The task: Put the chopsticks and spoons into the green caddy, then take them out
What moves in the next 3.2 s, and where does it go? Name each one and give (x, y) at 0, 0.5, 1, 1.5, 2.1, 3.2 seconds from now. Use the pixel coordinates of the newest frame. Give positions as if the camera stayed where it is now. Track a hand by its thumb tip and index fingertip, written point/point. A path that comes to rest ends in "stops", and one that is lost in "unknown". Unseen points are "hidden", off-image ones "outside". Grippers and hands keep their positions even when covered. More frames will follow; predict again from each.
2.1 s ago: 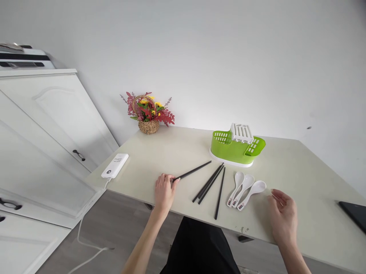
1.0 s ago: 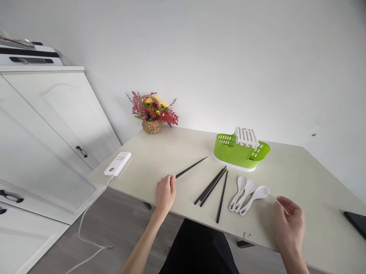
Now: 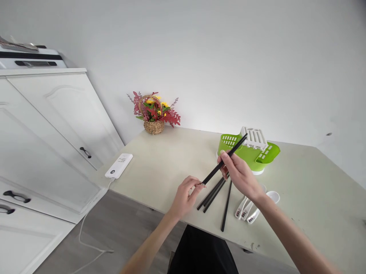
pair of black chopsticks: (223, 161) (209, 165) (214, 168) (215, 170) (230, 154) (238, 129)
left hand: (202, 185)/(205, 189) (209, 179)/(210, 182) (210, 182)/(211, 183) (210, 185)/(210, 185) (207, 181)/(207, 181) (208, 153)/(207, 158)
right hand: (221, 153)/(219, 164) (205, 162)/(206, 170) (208, 166)/(211, 175) (217, 161)/(219, 165) (243, 138)/(249, 146) (238, 115)/(244, 120)

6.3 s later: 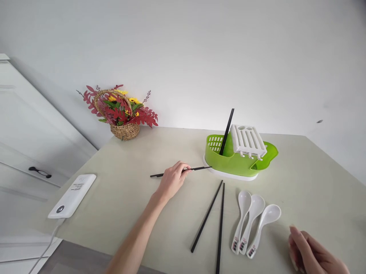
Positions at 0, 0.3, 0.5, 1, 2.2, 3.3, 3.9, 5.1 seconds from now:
pair of black chopsticks: (181, 170) (185, 163) (171, 160) (166, 160) (221, 187) (220, 180) hidden (224, 134)
left hand: (189, 170)/(190, 171) (186, 162)/(187, 162) (170, 156)/(177, 157) (162, 155)/(168, 166) (218, 196)/(226, 201) (217, 197)/(221, 198) (212, 189)/(211, 185) (208, 185)/(208, 190)

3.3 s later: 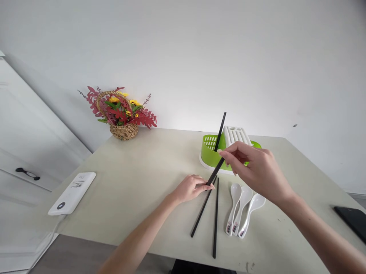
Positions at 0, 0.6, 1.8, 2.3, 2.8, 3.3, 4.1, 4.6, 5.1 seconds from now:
pair of black chopsticks: (216, 172) hidden (218, 134) stops
pair of black chopsticks: (216, 216) (216, 216) (216, 216) (216, 216) (220, 219) (221, 216) (216, 213) (209, 207) (207, 202)
left hand: (213, 187)/(217, 189) (208, 181)/(207, 179) (205, 178)/(205, 184) (206, 179)/(205, 185) (204, 178)/(204, 184) (205, 177)/(203, 182) (205, 178)/(203, 183) (205, 180)/(204, 184) (208, 185)/(205, 190)

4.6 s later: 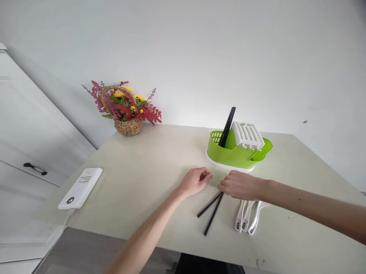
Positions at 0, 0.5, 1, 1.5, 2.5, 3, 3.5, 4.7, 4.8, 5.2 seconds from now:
pair of black chopsticks: (217, 202) (215, 197) (213, 191) (228, 176) (226, 171) (228, 172) (244, 146) (222, 128) (220, 125) (220, 125)
left hand: (212, 175)/(211, 180) (216, 181)/(212, 186) (223, 186)/(222, 196) (223, 186)/(225, 189) (223, 190)/(223, 187) (223, 193)/(223, 189) (222, 190)/(222, 186) (221, 181)/(221, 189) stops
right hand: (229, 187)/(230, 191) (228, 181)/(228, 187) (234, 177)/(239, 182) unknown

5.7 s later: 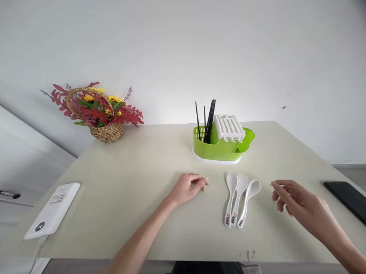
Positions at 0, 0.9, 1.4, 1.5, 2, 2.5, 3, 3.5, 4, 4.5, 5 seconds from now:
white soup spoon: (247, 200) (247, 199) (255, 205) (257, 204) (236, 198) (201, 191) (191, 166) (193, 112) (204, 119) (198, 126) (203, 124)
left hand: (208, 179)/(208, 189) (210, 176)/(208, 188) (210, 177)/(209, 188) (210, 177)/(209, 187) (217, 185)/(217, 194) (212, 177)/(212, 192) (187, 156)/(189, 155) (178, 112)/(177, 112) (198, 120)/(198, 121) (193, 130)/(195, 127) (179, 117)/(176, 115)

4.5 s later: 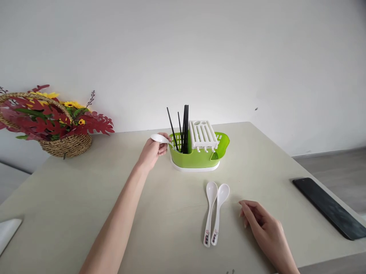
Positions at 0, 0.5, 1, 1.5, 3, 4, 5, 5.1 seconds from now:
white soup spoon: (218, 210) (218, 210) (218, 210) (218, 212) (157, 142) (171, 153) (171, 148) (171, 146)
left hand: (166, 143)/(169, 139) (147, 131)/(144, 129) (169, 143)/(162, 154) (174, 154)/(171, 166) (166, 137)/(165, 139) (182, 155)/(178, 155) (178, 148)/(168, 144) (177, 147)/(166, 142)
right hand: (242, 207)/(239, 208) (242, 207)/(239, 208) (240, 204)/(238, 204) (223, 189)/(221, 193) (256, 199)/(252, 201) (250, 201)/(247, 202) stops

